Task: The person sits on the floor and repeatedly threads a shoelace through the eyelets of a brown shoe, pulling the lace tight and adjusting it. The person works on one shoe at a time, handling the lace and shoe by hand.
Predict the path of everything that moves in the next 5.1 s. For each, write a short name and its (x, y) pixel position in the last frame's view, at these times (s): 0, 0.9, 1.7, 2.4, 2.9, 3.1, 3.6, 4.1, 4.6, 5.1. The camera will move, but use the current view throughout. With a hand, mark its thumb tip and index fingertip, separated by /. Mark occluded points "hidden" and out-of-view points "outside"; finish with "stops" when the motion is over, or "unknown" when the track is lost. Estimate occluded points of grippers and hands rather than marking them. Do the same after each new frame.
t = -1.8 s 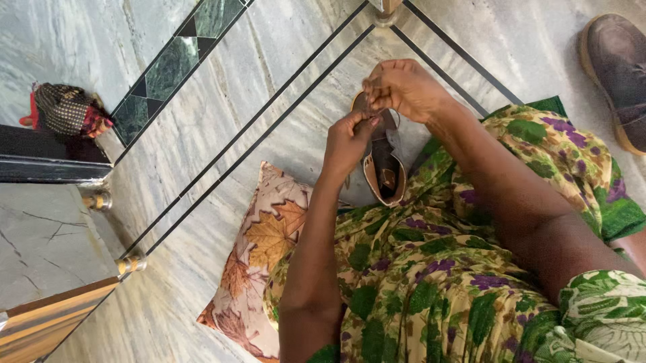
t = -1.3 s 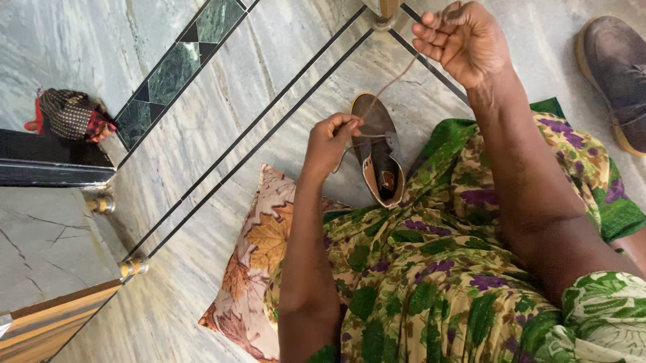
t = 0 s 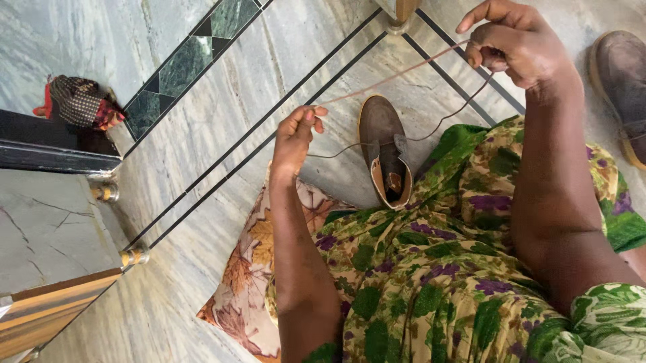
brown shoelace: (397, 76) (401, 88) (383, 121) (368, 131) (442, 95) (444, 94) (432, 94) (427, 96) stops
left hand: (312, 110)/(326, 112) (352, 124)/(356, 125) (361, 129)/(358, 131) (364, 125)/(360, 131) (388, 153)/(368, 163) (375, 158)/(370, 162) (371, 161)/(370, 159) stops
right hand: (480, 39)/(466, 28) (459, 50)/(445, 46) (401, 91)/(389, 82) (376, 128)/(367, 122) (367, 114)/(367, 118) (375, 123)/(378, 126) (374, 149)/(383, 146) (377, 150)/(384, 149) (386, 145)/(394, 143) (383, 151)/(389, 148)

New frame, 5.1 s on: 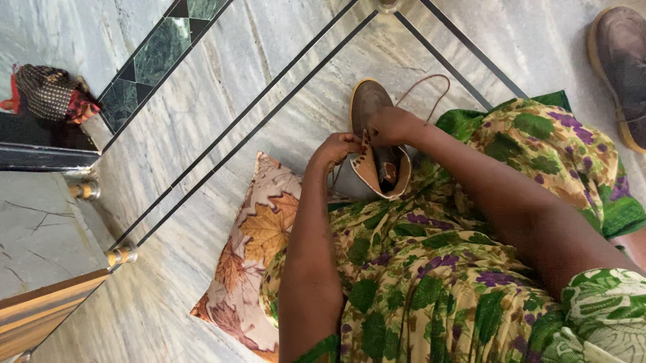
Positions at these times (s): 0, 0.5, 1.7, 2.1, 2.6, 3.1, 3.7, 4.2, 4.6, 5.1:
brown shoe: (378, 150) (378, 150) (377, 147) (377, 162) (377, 162) (377, 162) (377, 162) (377, 162) (374, 126) (367, 139)
brown shoelace: (416, 84) (415, 86) (413, 86) (414, 88) (351, 139) (347, 158) (321, 181) (332, 169) (375, 120) (368, 126)
left hand: (365, 149)/(363, 147) (364, 151)/(363, 148) (359, 142)/(360, 142) (350, 128)/(349, 130) (261, 115)/(265, 95) (188, 139)/(135, 123) (184, 137)/(172, 116) (269, 113)/(268, 107) (364, 132)/(363, 135) (365, 132)/(364, 134)
right hand: (374, 142)/(380, 139) (375, 142)/(378, 139) (371, 137)/(374, 135) (365, 133)/(363, 127) (296, 82)/(305, 94) unknown

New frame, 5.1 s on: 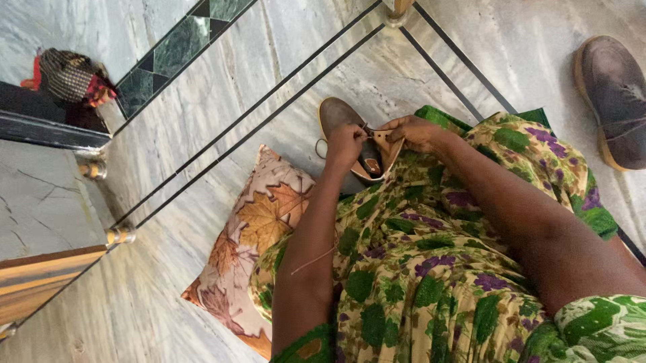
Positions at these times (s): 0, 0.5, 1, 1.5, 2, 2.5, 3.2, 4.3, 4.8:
brown shoe: (364, 144) (365, 143) (367, 141) (365, 144) (361, 139) (360, 137) (366, 141) (384, 138) (378, 138)
brown shoelace: (366, 132) (369, 128) (371, 125) (370, 127) (376, 115) (359, 135) (369, 131) (401, 134) (384, 128)
left hand: (363, 137)/(362, 139) (368, 130)/(367, 130) (371, 129)/(371, 134) (372, 129)/(371, 134) (339, 123)/(336, 125) (345, 133)/(346, 137) (360, 157)/(352, 162) (366, 146)/(364, 148) (364, 149)/(360, 143)
right hand: (388, 140)/(378, 134) (392, 134)/(384, 131) (392, 131)/(382, 129) (384, 129)/(378, 130) (433, 42)/(425, 40) outside (376, 128)/(383, 126) (430, 53)/(433, 71) (362, 38)/(357, 51)

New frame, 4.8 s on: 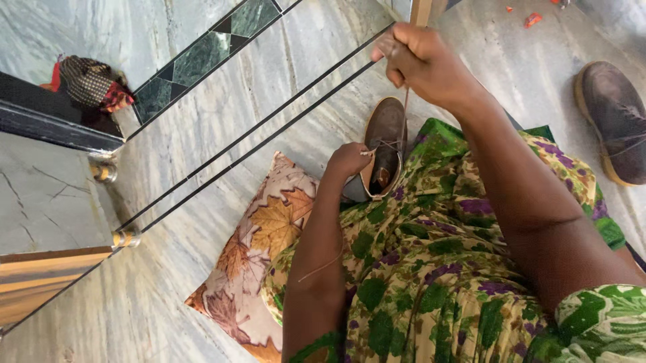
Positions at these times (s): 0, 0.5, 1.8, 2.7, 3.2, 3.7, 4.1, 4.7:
brown shoe: (385, 148) (388, 166) (388, 146) (386, 131) (388, 157) (386, 146) (383, 149) (380, 151)
brown shoelace: (402, 131) (389, 136) (393, 138) (288, 109) (357, 115) (398, 141) (413, 135) (375, 146)
left hand: (370, 159)/(366, 154) (394, 158)/(393, 133) (369, 149)/(368, 143) (384, 151)/(378, 145) (380, 157)/(377, 153) (372, 158)/(372, 152) (372, 156)/(370, 154) (366, 159)/(364, 158)
right hand: (387, 47)/(380, 59) (361, 90)/(349, 99) (408, 65)/(392, 64) (256, 87)/(246, 85) (350, 100)/(347, 103) (405, 106)/(400, 108) (427, 77)/(418, 69) (378, 153)/(379, 149)

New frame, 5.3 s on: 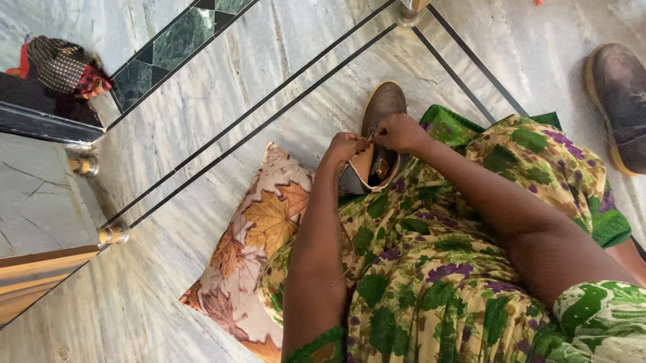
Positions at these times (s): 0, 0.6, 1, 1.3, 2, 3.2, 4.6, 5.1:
brown shoe: (376, 141) (377, 140) (380, 145) (380, 145) (382, 140) (362, 142) stops
brown shoelace: (370, 138) (369, 138) (366, 131) (367, 113) (380, 133) (381, 120) (324, 127) (333, 142)
left hand: (369, 143)/(365, 146) (361, 141)/(366, 141) (353, 121)/(357, 121) (346, 84)/(350, 85) (360, 150)/(356, 147) (324, 128)/(326, 139) (229, 99)/(223, 94) (294, 109)/(287, 83)
right hand: (377, 138)/(382, 138) (376, 141)/(379, 131) (374, 123)/(372, 116) (373, 120)/(364, 118) (394, 93)/(385, 103) (480, 27)/(472, 43) (386, 124)/(386, 121) (375, 126)/(371, 122)

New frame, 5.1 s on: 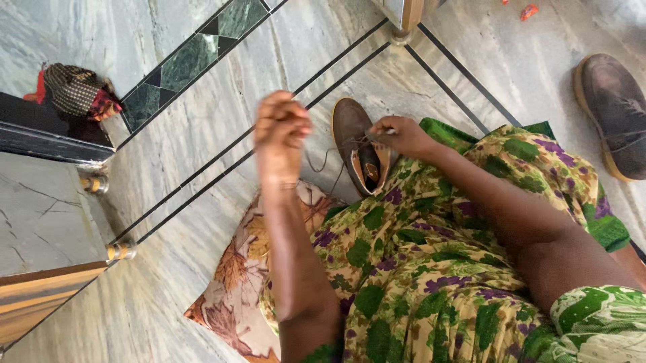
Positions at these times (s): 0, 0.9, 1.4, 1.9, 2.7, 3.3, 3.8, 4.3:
brown shoelace: (334, 151) (369, 142) (377, 128) (377, 140) (379, 140) (379, 138) (380, 138) (393, 130)
left hand: (296, 121)/(290, 96) (373, 131)/(370, 106) (365, 135)/(373, 125) (372, 139)/(372, 138) (374, 146)/(372, 149) (367, 148)/(369, 149) (347, 129)/(347, 132) (347, 142)/(343, 148)
right hand: (375, 136)/(371, 132) (372, 146)/(363, 141) (386, 126)/(383, 137) (385, 150)/(389, 148) (392, 146)/(388, 144) (389, 137)/(384, 141) (391, 116)/(394, 117) (568, 13)/(551, 21)

